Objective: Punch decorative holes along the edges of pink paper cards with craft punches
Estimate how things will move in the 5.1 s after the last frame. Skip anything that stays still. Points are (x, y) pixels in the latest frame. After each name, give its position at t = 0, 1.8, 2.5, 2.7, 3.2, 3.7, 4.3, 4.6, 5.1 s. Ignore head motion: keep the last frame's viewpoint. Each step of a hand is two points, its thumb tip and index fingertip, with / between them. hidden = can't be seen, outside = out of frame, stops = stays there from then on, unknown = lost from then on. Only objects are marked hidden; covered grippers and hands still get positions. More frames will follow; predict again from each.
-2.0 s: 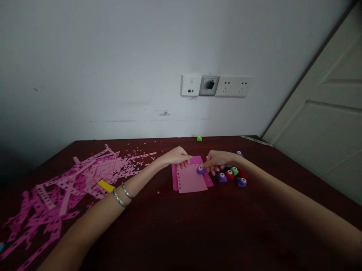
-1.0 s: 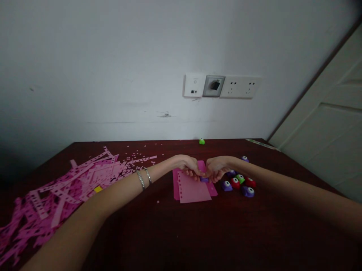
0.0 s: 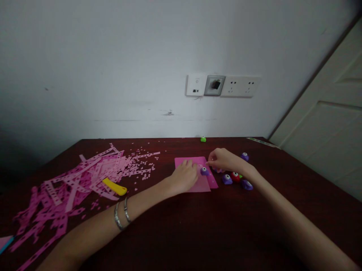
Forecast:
purple craft punch: (204, 172) (235, 156) stops
green craft punch: (203, 139) (203, 139) (203, 139) (203, 139) (203, 139) (203, 137) (189, 151) (191, 158) (195, 163)
left hand: (199, 172)/(197, 166) (201, 183)/(198, 171) (197, 150)/(196, 148) (200, 142)/(198, 140) (203, 141)/(200, 138) (203, 139)/(200, 138) (189, 156)/(188, 151) (191, 165)/(190, 158) (192, 170)/(194, 162)
right hand: (207, 165)/(211, 168) (236, 158)/(235, 156) (237, 146)/(237, 148) (235, 147)/(235, 148) (232, 149)/(231, 152) (229, 150)/(229, 153) (206, 161)/(199, 154) (197, 164)/(192, 157) (202, 167)/(198, 162)

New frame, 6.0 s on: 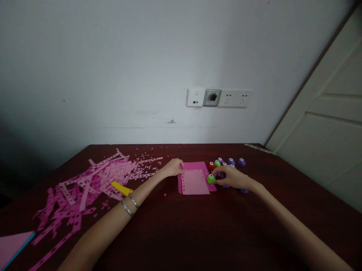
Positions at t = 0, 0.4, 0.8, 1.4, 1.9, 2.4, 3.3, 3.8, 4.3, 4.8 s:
left hand: (185, 173)/(184, 170) (183, 174)/(182, 173) (180, 171)/(181, 171) (182, 170)/(181, 172) (183, 172)/(182, 173) (184, 172)/(182, 173) (187, 169)/(185, 168) (200, 195)/(197, 179) (201, 196)/(198, 177) (204, 173)/(199, 180)
right hand: (215, 181)/(212, 180) (215, 180)/(213, 179) (215, 181)/(212, 180) (213, 181)/(210, 179) (213, 182)/(208, 179) (213, 182)/(208, 179) (212, 184)/(207, 180) (212, 184)/(207, 180) (212, 184)/(208, 179) (206, 178)/(216, 186)

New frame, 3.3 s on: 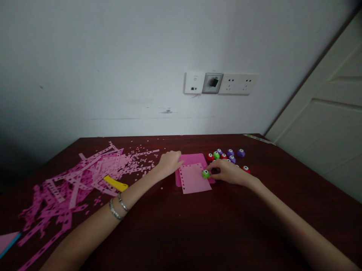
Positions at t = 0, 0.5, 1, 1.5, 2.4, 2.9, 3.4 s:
left hand: (184, 162)/(182, 160) (198, 188)/(195, 171) (199, 188)/(196, 169) (202, 166)/(197, 173) (211, 177)/(200, 180) (205, 173)/(196, 178) (197, 186)/(190, 181)
right hand: (209, 176)/(204, 173) (210, 176)/(204, 172) (210, 176)/(205, 171) (203, 171)/(214, 179) unknown

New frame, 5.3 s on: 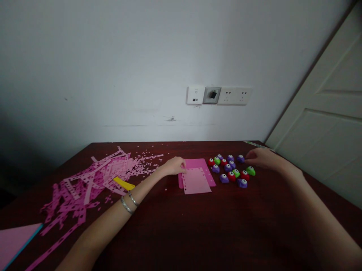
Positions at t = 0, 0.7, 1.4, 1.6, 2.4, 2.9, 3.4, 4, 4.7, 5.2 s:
light pink paper card with punched edges: (196, 181) (196, 180) (198, 172) (197, 164) (201, 162) (202, 161) (201, 166) (202, 170) (208, 162) (206, 177)
left hand: (187, 173)/(185, 170) (186, 177)/(183, 172) (191, 167)/(190, 165) (195, 163)/(195, 162) (198, 163)/(198, 163) (204, 162)/(206, 160) (203, 163)/(204, 162) (205, 162)/(204, 164) (159, 155)/(160, 157) (188, 158)/(192, 161)

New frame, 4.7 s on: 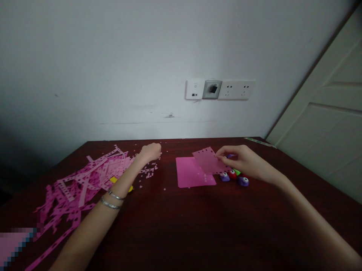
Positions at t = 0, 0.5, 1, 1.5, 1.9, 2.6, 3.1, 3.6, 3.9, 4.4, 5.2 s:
light pink paper card with punched edges: (209, 161) (207, 177) (206, 165) (209, 152) (209, 144) (200, 143) (208, 148) (199, 149) (202, 155) (200, 155) (202, 167)
left hand: (157, 153)/(159, 155) (188, 157)/(191, 160) (192, 161)/(194, 159) (198, 160)/(201, 159) (202, 160)/(206, 156) (203, 160)/(203, 162) (204, 159)/(205, 161) (202, 156)/(203, 157) (203, 159)/(204, 159) (204, 160)/(204, 161) (203, 162)/(203, 164)
right hand: (220, 159)/(216, 161) (219, 163)/(216, 165) (225, 152)/(218, 150) (201, 158)/(197, 158) (205, 154)/(202, 157) (204, 160)/(201, 162) (204, 162)/(202, 163) (206, 161)/(201, 161) (207, 162)/(202, 164) (206, 162)/(202, 166) (205, 165)/(201, 170)

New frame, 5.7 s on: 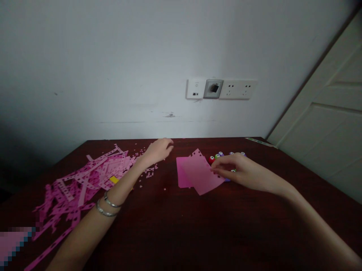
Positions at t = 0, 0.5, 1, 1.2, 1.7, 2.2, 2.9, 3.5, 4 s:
light pink paper card with punched edges: (202, 172) (194, 182) (198, 184) (196, 184) (204, 181) (202, 182) (203, 170) (204, 164) (201, 153)
left hand: (174, 150)/(177, 148) (197, 165)/(200, 164) (199, 168)/(201, 168) (200, 168)/(203, 168) (203, 171)/(204, 171) (201, 170)/(203, 171) (151, 159)/(152, 159) (167, 153)/(167, 150) (194, 159)/(195, 152)
right hand: (215, 171)/(210, 176) (212, 172)/(207, 177) (208, 173)/(206, 179) (209, 173)/(208, 180) (207, 168)/(206, 175) (206, 169)/(206, 177) (216, 163)/(211, 167) (220, 158)/(212, 159) (221, 152)/(214, 146)

